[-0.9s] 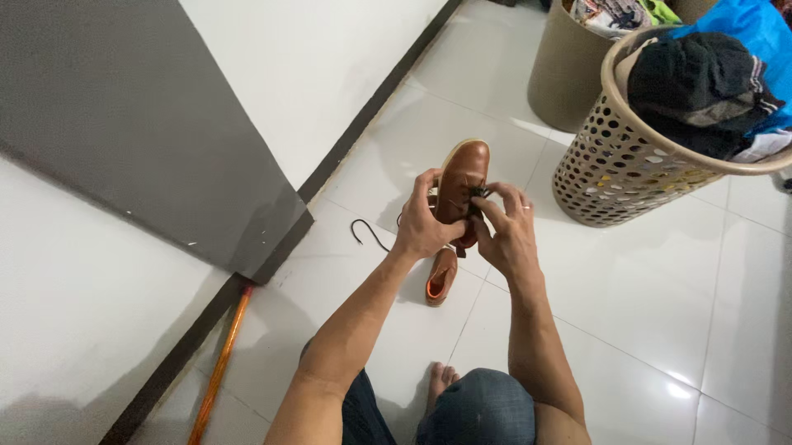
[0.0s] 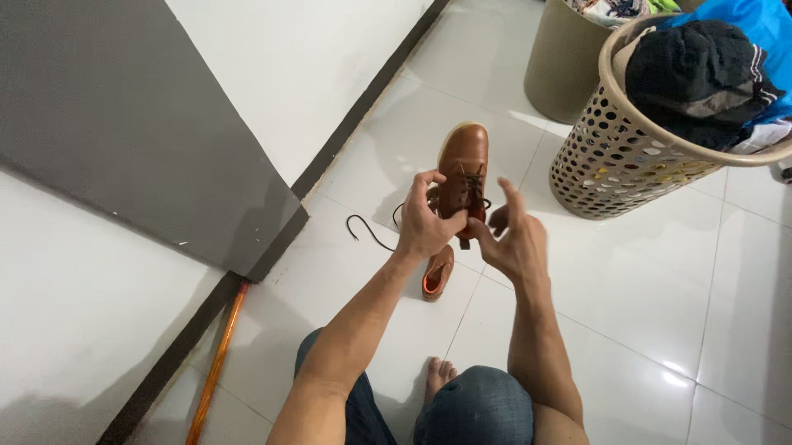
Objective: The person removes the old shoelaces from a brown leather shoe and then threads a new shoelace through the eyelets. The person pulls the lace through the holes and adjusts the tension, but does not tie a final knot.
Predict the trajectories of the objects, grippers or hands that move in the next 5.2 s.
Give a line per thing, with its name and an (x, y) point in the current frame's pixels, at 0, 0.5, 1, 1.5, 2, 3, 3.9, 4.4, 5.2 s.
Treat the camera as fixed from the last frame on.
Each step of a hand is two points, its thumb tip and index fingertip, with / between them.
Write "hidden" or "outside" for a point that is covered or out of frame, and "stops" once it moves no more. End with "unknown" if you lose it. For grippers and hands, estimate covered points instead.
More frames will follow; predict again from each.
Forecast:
brown leather shoe: (462, 177) (471, 180) (475, 178) (473, 186) (486, 182) (482, 180) (484, 178) (481, 183) (475, 181)
dark brown shoelace: (471, 189) (480, 191) (484, 190) (484, 198) (493, 192) (481, 194) (483, 201) (484, 198) (479, 195)
left hand: (462, 213)/(441, 178) (455, 213)/(439, 187) (479, 210)/(472, 189) (469, 211)/(471, 197) (484, 227)/(476, 195) (467, 209)/(459, 184) (473, 203)/(470, 199) (470, 192)/(467, 191) (469, 204)/(465, 188)
right hand: (481, 222)/(507, 183) (501, 208)/(519, 182) (494, 211)/(517, 190) (499, 212)/(518, 194) (510, 210)/(531, 192) (505, 212)/(524, 196) (505, 214)/(524, 200) (506, 216)/(527, 194) (498, 214)/(520, 188)

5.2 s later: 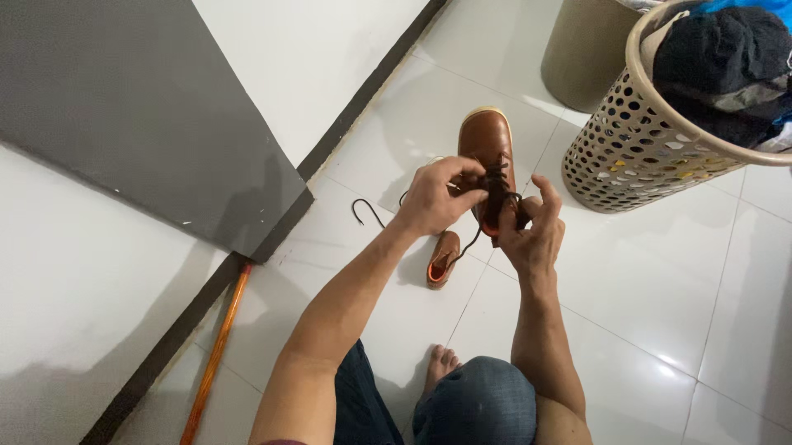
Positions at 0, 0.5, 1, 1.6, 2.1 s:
brown leather shoe: (490, 167) (489, 168) (499, 165) (503, 175) (510, 176)
dark brown shoelace: (495, 182) (493, 181) (500, 178) (504, 188) (514, 189)
left hand: (483, 191)/(480, 174) (480, 181)/(477, 180) (484, 173)/(485, 179) (481, 202)/(495, 154) (475, 211)/(480, 131)
right hand: (511, 203)/(539, 177) (509, 203)/(533, 176) (517, 198)/(540, 175) (527, 200)/(547, 177) (541, 194)/(541, 190)

